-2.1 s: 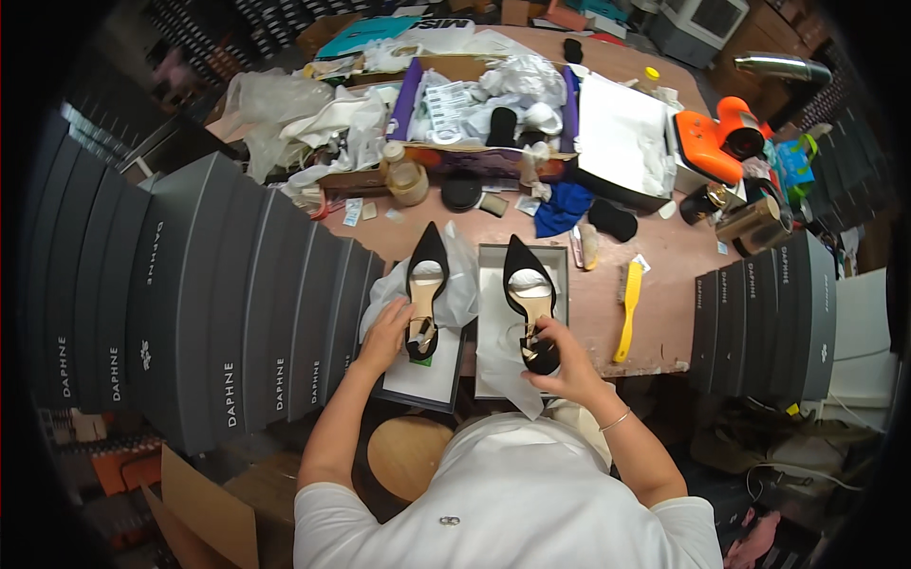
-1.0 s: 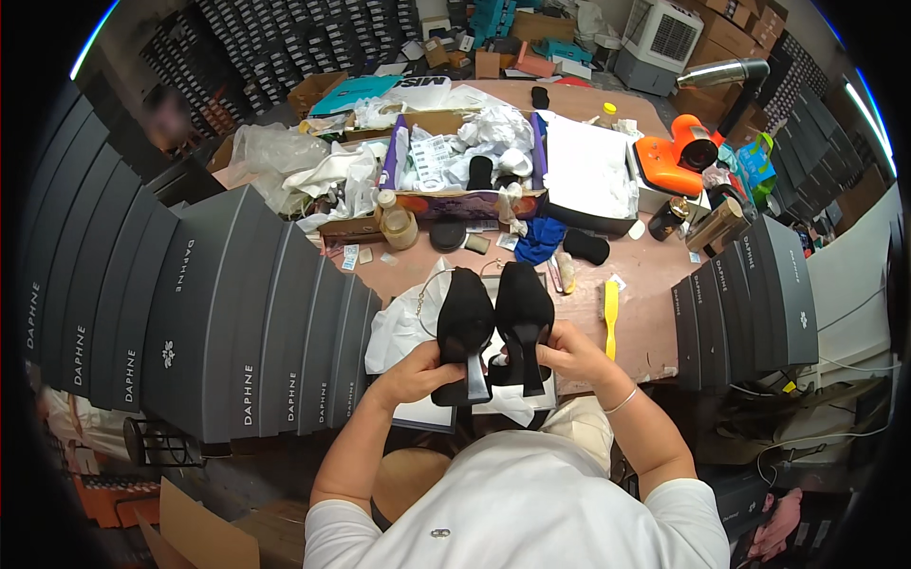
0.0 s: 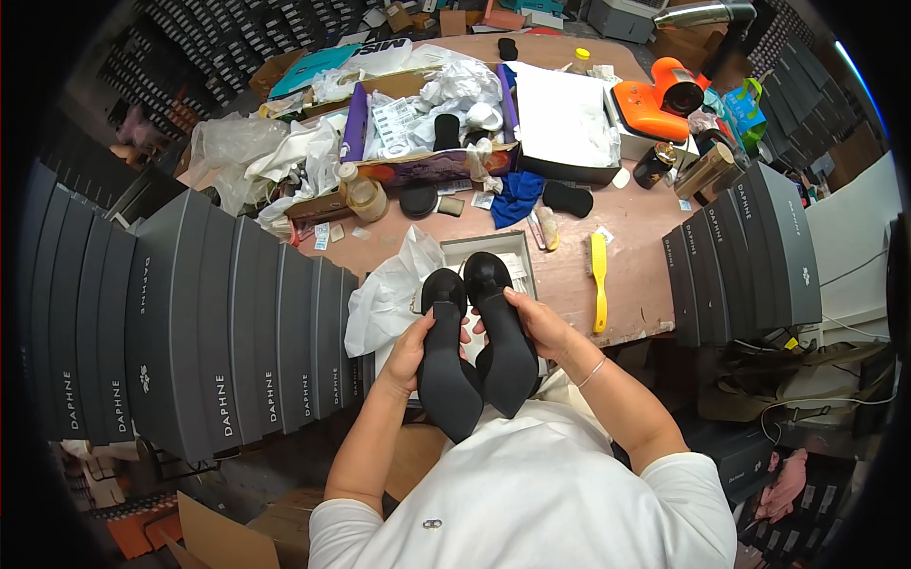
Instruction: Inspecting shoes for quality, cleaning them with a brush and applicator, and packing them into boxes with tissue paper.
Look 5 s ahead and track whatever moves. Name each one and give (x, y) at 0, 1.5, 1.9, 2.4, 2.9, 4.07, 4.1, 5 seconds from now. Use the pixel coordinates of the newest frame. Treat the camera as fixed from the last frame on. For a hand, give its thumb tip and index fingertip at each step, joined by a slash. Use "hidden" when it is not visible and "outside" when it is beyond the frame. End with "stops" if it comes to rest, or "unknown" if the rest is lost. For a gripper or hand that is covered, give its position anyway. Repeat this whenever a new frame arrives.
black high-heeled shoe: (501, 334) (570, 301) (598, 307) (599, 309) (560, 305) hidden hidden hidden
black high-heeled shoe: (447, 353) (395, 310) (395, 310) (395, 310) (395, 310) (395, 310) (395, 310) (517, 400)
white translucent dust bag: (474, 341) (494, 324) (491, 332) (502, 251) (488, 232) (664, 300) (667, 298) (631, 290)
left hand: (431, 309)/(465, 320) (479, 303)/(473, 288) (480, 287)/(477, 293) (455, 256)/(467, 249) (466, 284)/(507, 257) (538, 381)/(531, 333) (500, 365)/(481, 325) (473, 426)/(492, 407)
right hand: (507, 290)/(478, 309) (590, 375)/(561, 322) (624, 358)/(582, 325) (647, 365)/(589, 348) (612, 359)/(549, 299) (607, 327)/(600, 314) (611, 325)/(605, 313) (547, 388)/(520, 366)

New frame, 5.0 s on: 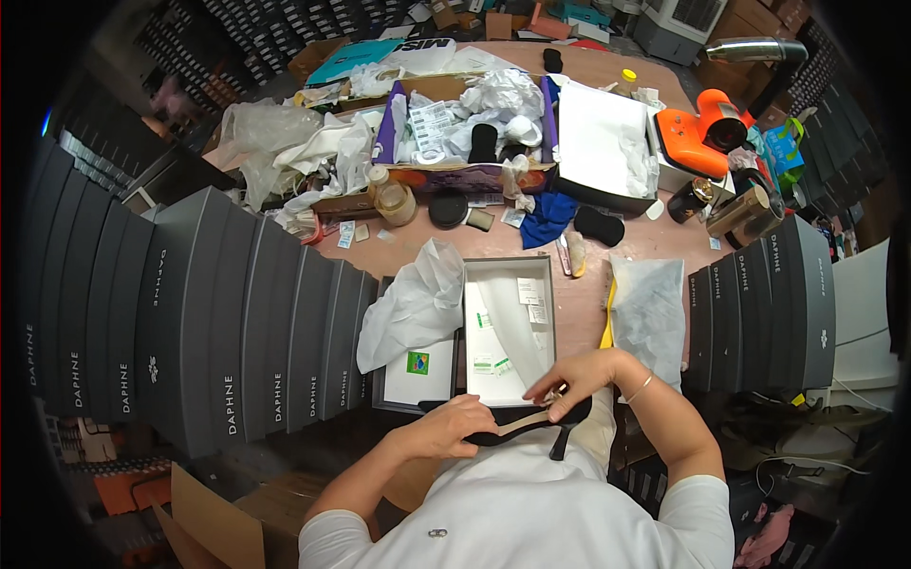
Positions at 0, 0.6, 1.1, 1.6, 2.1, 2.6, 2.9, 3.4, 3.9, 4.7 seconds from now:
black high-heeled shoe: (521, 424) (561, 348) (476, 376) (500, 362) (518, 370) (527, 396) (525, 411) stops
white translucent dust bag: (414, 306) (407, 313) (377, 343) (412, 352) (404, 332) (432, 378) stops
left hand: (473, 448)/(495, 433) (456, 311)/(448, 307) (380, 347)/(382, 342) (425, 318)/(426, 305) (477, 363)/(484, 339) (478, 380)/(487, 362) (476, 391)/(482, 370) stops
right hand: (551, 423)/(528, 394) (593, 410)/(572, 354) (496, 419)/(474, 380) (555, 395)/(507, 395) (537, 387)/(496, 368) (551, 403)/(504, 393) (540, 417)/(501, 402) (537, 419)/(501, 398) stops

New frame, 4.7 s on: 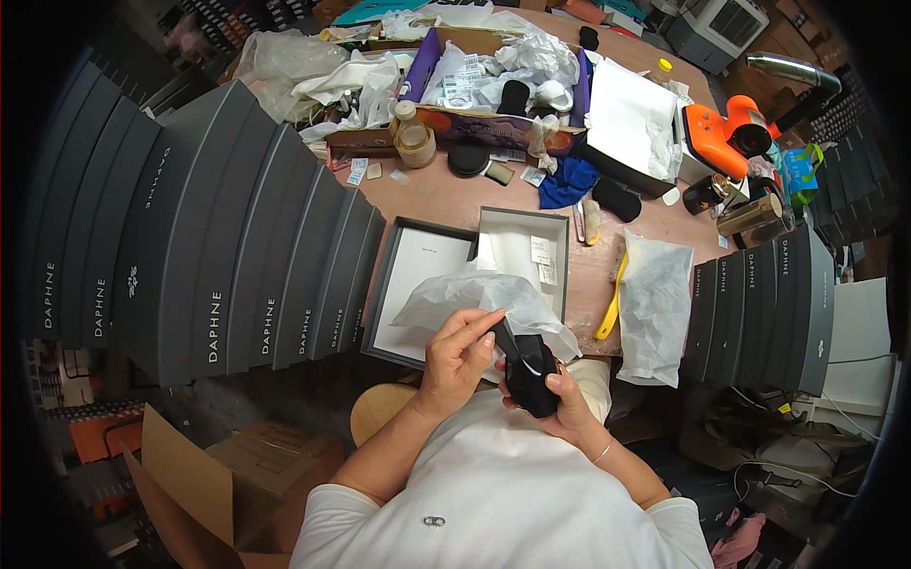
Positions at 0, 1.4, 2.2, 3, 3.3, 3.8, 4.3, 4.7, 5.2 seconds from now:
black high-heeled shoe: (528, 371) (509, 318) (466, 347) (490, 381) (491, 381) (484, 387) (491, 391) (504, 384) (553, 382)
white translucent dust bag: (470, 302) (438, 332) (427, 249) stops
left hand: (484, 340)/(499, 313) (443, 266)/(444, 254) (482, 334)/(493, 315) (506, 375)/(518, 367) (505, 374)/(519, 367) (499, 379)/(515, 375) (505, 381)/(523, 377) (515, 367)/(532, 363) (533, 374)/(521, 372)
right hand: (551, 377)/(517, 348) (611, 365)/(519, 335) (568, 369)/(568, 336) (539, 378)/(526, 369) (537, 379)/(527, 371) (531, 382)/(521, 376) (534, 389)/(522, 382) (550, 367)/(535, 360) (569, 345)/(552, 359)

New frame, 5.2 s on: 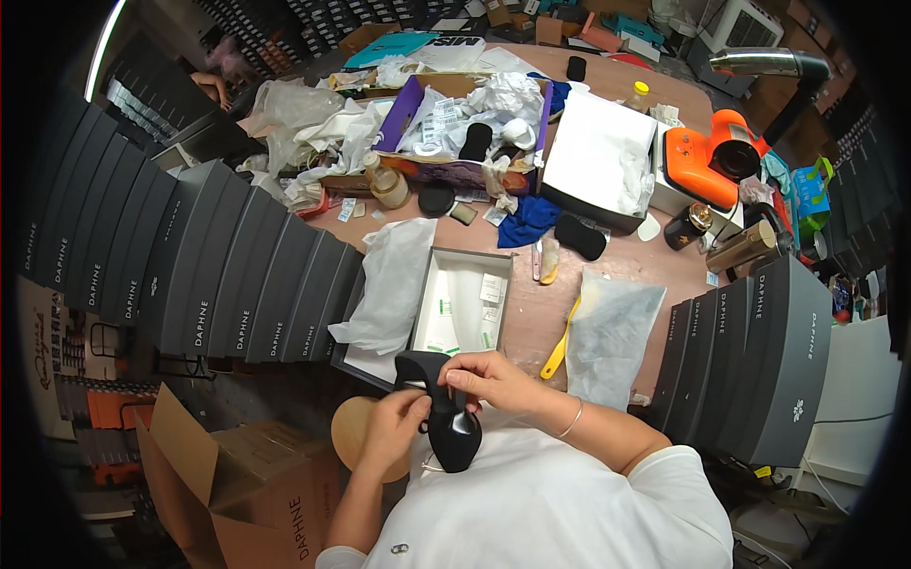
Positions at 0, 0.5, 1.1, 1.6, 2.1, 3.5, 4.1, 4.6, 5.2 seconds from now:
black high-heeled shoe: (446, 407) (474, 409) (441, 352) (449, 362) (446, 379) (446, 358) (434, 354) (432, 357) (471, 375)
small stained white wiping cloth: (498, 185) (498, 185) (505, 181) (451, 251) (447, 283) (379, 162) (393, 148) (403, 188) (477, 344)
left hand: (431, 397)/(432, 394) (495, 394)/(486, 350) (455, 346)/(447, 309) (445, 329)/(449, 310) (432, 343)/(443, 325) (450, 350)/(448, 323) (442, 351)/(456, 332) (457, 374)/(446, 339) (499, 422)/(483, 349)
right hand: (449, 374)/(441, 386) (502, 340)/(492, 354) (508, 211)/(513, 209) (474, 253)/(466, 246) (477, 282)/(478, 277) (388, 173)/(380, 153) (403, 154)/(401, 135) (430, 200)/(425, 187) (505, 385)/(494, 362)

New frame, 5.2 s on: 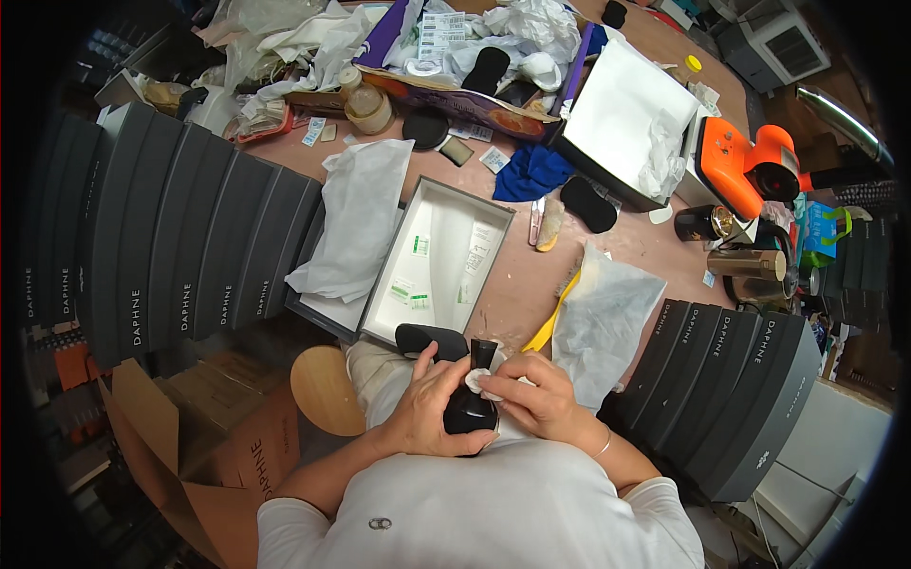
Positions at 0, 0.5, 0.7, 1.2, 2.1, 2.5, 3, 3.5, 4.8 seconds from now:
small stained white wiping cloth: (480, 381) (482, 360) (477, 362) (525, 335) (505, 350) (499, 330) (543, 334) (512, 360) (546, 365)
left hand: (487, 439)/(474, 354) (487, 441)/(474, 362) (487, 443)/(472, 367) (488, 442)/(478, 364) (488, 440)/(478, 365) (495, 444)/(488, 374) (490, 437)/(483, 370) (494, 446)/(491, 377) (488, 445)/(491, 377)
right hand: (497, 400)/(489, 380) (493, 390)/(483, 376) (487, 392)/(477, 377) (524, 344)/(522, 330) (498, 395)/(486, 381) (517, 352)/(506, 339) (543, 340)/(543, 329) (506, 365)/(506, 354) (535, 369)/(534, 353)

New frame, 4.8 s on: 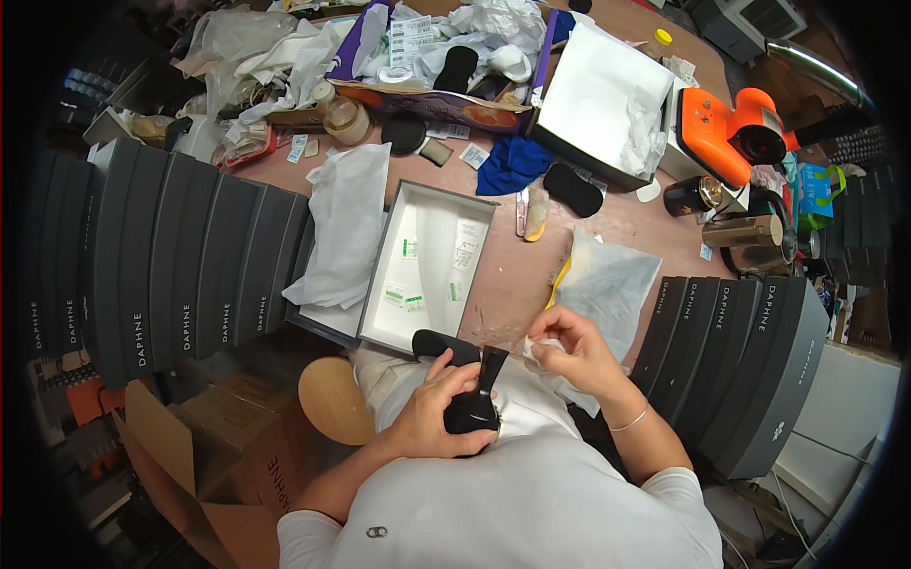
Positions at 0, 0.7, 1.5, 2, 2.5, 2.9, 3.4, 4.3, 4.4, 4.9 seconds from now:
black high-heeled shoe: (465, 387) (470, 400) (469, 399) (470, 400) (469, 404) (471, 400) (458, 379) (456, 352) (455, 356) (458, 363)
small stained white wiping cloth: (539, 351) (507, 356) (506, 358) (521, 358) (517, 362) (534, 355) (541, 337) (490, 300) (500, 317) (532, 307)
left hand: (487, 438)/(485, 368) (489, 416)/(485, 366) (482, 418)/(486, 359) (485, 424)/(488, 365) (482, 422)/(485, 363) (486, 424)/(487, 363) (473, 406)/(471, 341) (480, 373)/(464, 312) (480, 377)/(466, 316) (475, 380)/(466, 322)
right hand: (528, 357)/(526, 341) (517, 364)/(509, 352) (512, 365)/(512, 356) (521, 374)/(525, 368) (509, 368)/(514, 361) (528, 363)/(533, 353) (537, 341)/(539, 335) (491, 321)/(491, 310) (489, 325)/(490, 313) (518, 314)/(517, 304)

